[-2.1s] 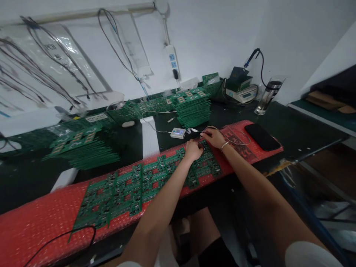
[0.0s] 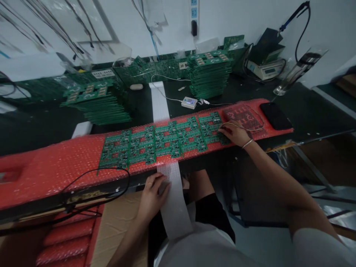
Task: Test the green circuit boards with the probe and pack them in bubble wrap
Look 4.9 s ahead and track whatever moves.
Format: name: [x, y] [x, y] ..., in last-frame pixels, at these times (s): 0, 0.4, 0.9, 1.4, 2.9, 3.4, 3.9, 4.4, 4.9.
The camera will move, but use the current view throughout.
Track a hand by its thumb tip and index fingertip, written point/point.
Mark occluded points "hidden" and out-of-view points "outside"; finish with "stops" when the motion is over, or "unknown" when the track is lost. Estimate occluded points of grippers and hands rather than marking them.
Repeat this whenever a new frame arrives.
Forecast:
test probe with thin wire: [221, 127] [219, 128] [220, 128] [220, 128] [230, 120] [222, 119] [212, 126] stops
left hand: [168, 183]/[168, 178] [168, 184]/[168, 178] [164, 183]/[165, 179] [161, 183]/[164, 181] [223, 143]/[225, 138] [220, 146]/[224, 141] [181, 168]/[183, 161] [169, 180]/[168, 176] [164, 182]/[167, 181]
right hand: [219, 130]/[219, 130] [218, 130]/[218, 130] [219, 131]/[219, 131] [218, 131]/[220, 131] [230, 119]/[231, 126] [220, 122]/[218, 123] [212, 129]/[208, 130] stops

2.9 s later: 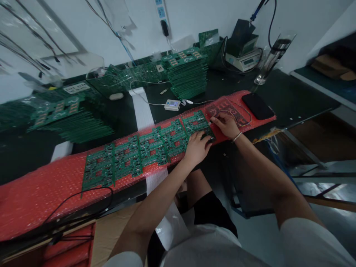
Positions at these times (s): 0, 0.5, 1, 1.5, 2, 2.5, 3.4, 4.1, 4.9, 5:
test probe with thin wire: [212, 119] [203, 119] [195, 127] [195, 127] [195, 128] [195, 124] [199, 122] [176, 116] [171, 118] [172, 119]
left hand: [209, 142]/[210, 137] [207, 146]/[211, 140] [167, 176]/[169, 168] [158, 190]/[157, 186] [154, 192]/[157, 191] [166, 150]/[168, 151] [187, 125]/[191, 125] [182, 158]/[183, 146] [156, 193]/[155, 189] [156, 193]/[156, 190]
right hand: [211, 118]/[215, 124] [201, 122]/[201, 124] [195, 130]/[192, 132] [195, 131]/[193, 129] [195, 132]/[194, 130] [194, 131]/[194, 129] [196, 126]/[196, 125] [173, 118]/[177, 120] [170, 121]/[172, 123] [170, 121]/[173, 122]

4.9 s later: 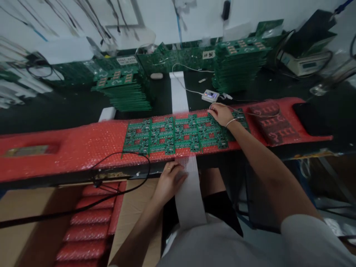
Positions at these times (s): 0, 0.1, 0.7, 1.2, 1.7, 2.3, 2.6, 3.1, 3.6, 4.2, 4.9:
test probe with thin wire: [210, 108] [210, 109] [209, 109] [210, 108] [210, 108] [219, 128] [219, 130] [217, 130] [217, 130] [221, 127] [210, 127]
left hand: [184, 174]/[185, 170] [184, 174]/[184, 171] [181, 173]/[183, 173] [208, 120]/[211, 123] [210, 120]/[211, 120] [212, 129]/[214, 121] [192, 148]/[196, 145] [185, 172]/[187, 170] [184, 174]/[187, 175] [218, 143]/[220, 145] [222, 158]/[222, 146]
right hand: [207, 111]/[209, 113] [207, 111]/[209, 113] [207, 111]/[209, 113] [209, 111]/[208, 113] [209, 111]/[208, 113] [217, 131]/[218, 133] [216, 132]/[216, 134] [215, 133]/[216, 135] [215, 133]/[216, 134] [219, 128]/[219, 130] [210, 129]/[208, 129]

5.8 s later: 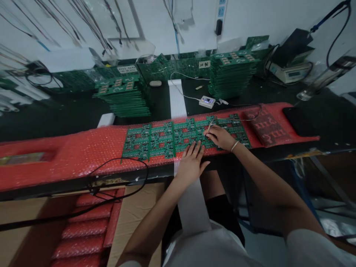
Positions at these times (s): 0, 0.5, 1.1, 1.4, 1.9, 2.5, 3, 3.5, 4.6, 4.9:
test probe with thin wire: [206, 131] [207, 132] [207, 131] [209, 130] [211, 127] [211, 125] [188, 115] stops
left hand: [209, 161]/[205, 147] [187, 172]/[188, 171] [187, 174]/[189, 175] [185, 171]/[188, 173] [200, 128]/[201, 130] [202, 134]/[205, 131] [193, 161]/[194, 158] [185, 179]/[185, 173] [188, 174]/[190, 176] [183, 135]/[186, 136]
right hand: [207, 135]/[203, 136] [207, 135]/[205, 135] [207, 135]/[205, 135] [209, 133]/[207, 133] [210, 131]/[208, 131] [210, 127]/[208, 125] [186, 117]/[188, 119] stops

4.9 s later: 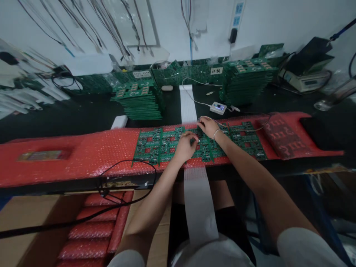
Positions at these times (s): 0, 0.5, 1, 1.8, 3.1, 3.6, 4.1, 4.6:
test probe with thin wire: [199, 121] [198, 121] [199, 119] [202, 144] [204, 141] stops
left hand: [196, 140]/[198, 142] [196, 131]/[197, 134] [194, 137]/[200, 137] [191, 176]/[196, 175] [204, 181]/[205, 183] [200, 157]/[203, 157] [202, 155]/[203, 156] [206, 164]/[209, 159]
right hand: [197, 123]/[198, 125] [196, 123]/[197, 125] [197, 121]/[199, 124] [199, 146]/[201, 146] stops

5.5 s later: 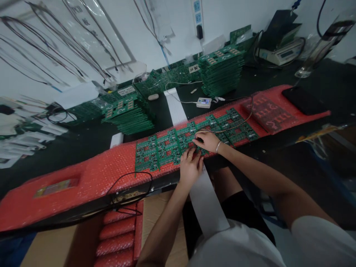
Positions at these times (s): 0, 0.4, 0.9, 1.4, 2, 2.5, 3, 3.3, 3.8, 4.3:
test probe with thin wire: [195, 137] [185, 135] [184, 137] [184, 138] [184, 138] [184, 139] [187, 132] [186, 132] [185, 133] [165, 128]
left hand: [201, 158]/[202, 152] [203, 161]/[202, 152] [204, 179]/[202, 173] [204, 179]/[203, 173] [205, 174]/[206, 175] [203, 174]/[205, 175] [179, 137]/[181, 139] [179, 138]/[180, 140] [182, 143]/[184, 139] [193, 170]/[193, 166]
right hand: [193, 140]/[196, 142] [186, 138]/[184, 139] [185, 141]/[183, 143] [184, 142]/[183, 143] [185, 142]/[184, 143] [185, 142]/[184, 143] [186, 135]/[185, 135] [186, 135]/[184, 136] [185, 135]/[185, 135] [162, 129]/[167, 131]

